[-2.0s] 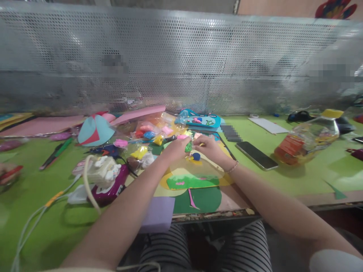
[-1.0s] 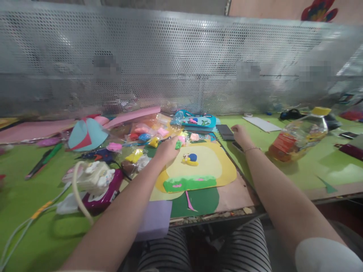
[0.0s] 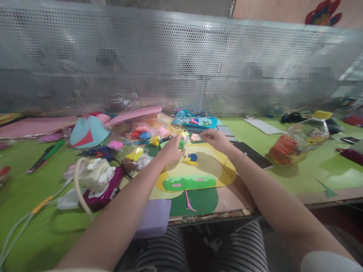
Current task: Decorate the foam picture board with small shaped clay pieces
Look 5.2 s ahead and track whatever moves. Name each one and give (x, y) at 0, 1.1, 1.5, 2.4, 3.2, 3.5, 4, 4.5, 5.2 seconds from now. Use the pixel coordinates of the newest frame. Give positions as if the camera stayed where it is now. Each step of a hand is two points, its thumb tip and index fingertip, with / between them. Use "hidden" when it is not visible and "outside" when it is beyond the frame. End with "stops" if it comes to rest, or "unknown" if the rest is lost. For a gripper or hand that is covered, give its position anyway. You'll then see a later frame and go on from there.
green clay in clear wrapper: (181, 144) (185, 149) (186, 147) hidden (162, 145) stops
small green clay lump: hidden (190, 144) (193, 143) (191, 142) (192, 140) (188, 139) (185, 138) stops
left hand: (184, 149)/(185, 139) (186, 153)/(190, 143) (188, 151)/(189, 142) (181, 144)/(182, 139) (194, 144)/(194, 149) (188, 141)/(187, 146) (182, 139)/(187, 137) (187, 140)/(184, 144) (185, 138)/(184, 142)
right hand: (205, 137)/(200, 137) (190, 148)/(193, 153) (198, 145)/(198, 146) (191, 145)/(191, 145) (189, 140)/(191, 140) (195, 134)/(197, 136) (192, 141)/(192, 139) (191, 141)/(195, 142) (194, 139)/(196, 136)

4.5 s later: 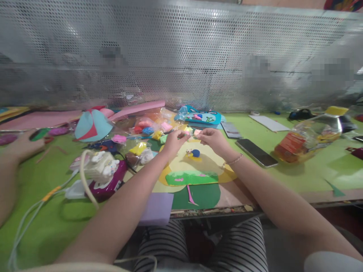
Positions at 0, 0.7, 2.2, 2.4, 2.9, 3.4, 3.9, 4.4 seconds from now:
thin green clay strip: (196, 135) (198, 134) (195, 135) (196, 135) (195, 136) (193, 139) (192, 142) (194, 145)
right hand: (194, 137)/(198, 137) (197, 134)/(199, 132) (197, 136)/(197, 133) (196, 138)/(197, 134) (196, 139)/(195, 135) (194, 140)/(195, 137) (193, 144)/(193, 140) (193, 148)/(194, 144)

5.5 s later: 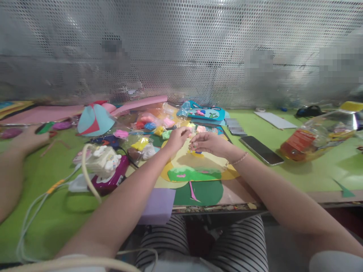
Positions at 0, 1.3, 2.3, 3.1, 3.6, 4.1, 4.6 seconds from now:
thin green clay strip: (192, 144) (191, 144) (176, 164) (178, 163) (179, 165) (177, 166) (175, 167)
right hand: (193, 146)/(192, 143) (193, 147)/(191, 143) (180, 166)/(176, 167) (184, 162)/(178, 167) (187, 166)/(179, 172) (186, 167)/(178, 172) (186, 169)/(174, 173)

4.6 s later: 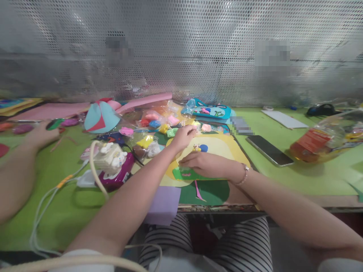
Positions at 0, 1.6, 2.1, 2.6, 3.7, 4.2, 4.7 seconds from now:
right hand: (191, 167)/(179, 171) (195, 166)/(189, 172) (195, 167)/(181, 172) (195, 165)/(183, 167) (201, 163)/(182, 165) (199, 164)/(184, 165) unknown

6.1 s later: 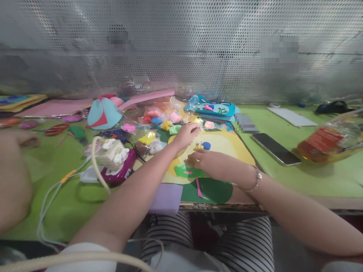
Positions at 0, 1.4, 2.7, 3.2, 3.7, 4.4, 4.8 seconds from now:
left hand: (199, 129)/(199, 134) (199, 129)/(198, 134) (200, 131)/(199, 136) (200, 130)/(199, 136) (200, 130)/(200, 135) (201, 133)/(203, 132) (203, 138)/(209, 130)
right hand: (201, 166)/(188, 169) (199, 163)/(184, 161) (199, 166)/(192, 170) unknown

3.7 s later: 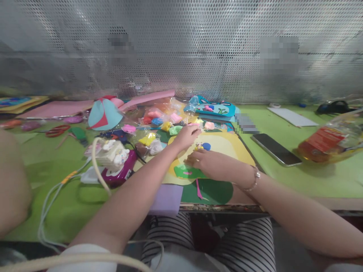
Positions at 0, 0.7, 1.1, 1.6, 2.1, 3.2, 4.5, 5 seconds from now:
left hand: (201, 131)/(200, 136) (201, 134)/(203, 132) (204, 138)/(209, 131) (206, 132)/(207, 135) (208, 131)/(208, 136) (202, 123)/(199, 130) (202, 124)/(197, 132) (202, 124)/(197, 132)
right hand: (201, 165)/(187, 167) (210, 134)/(204, 133) (207, 135)/(205, 133) (206, 135)/(206, 137) (207, 134)/(206, 140) (209, 123)/(215, 139) (201, 132)/(205, 142) (199, 140)/(205, 142)

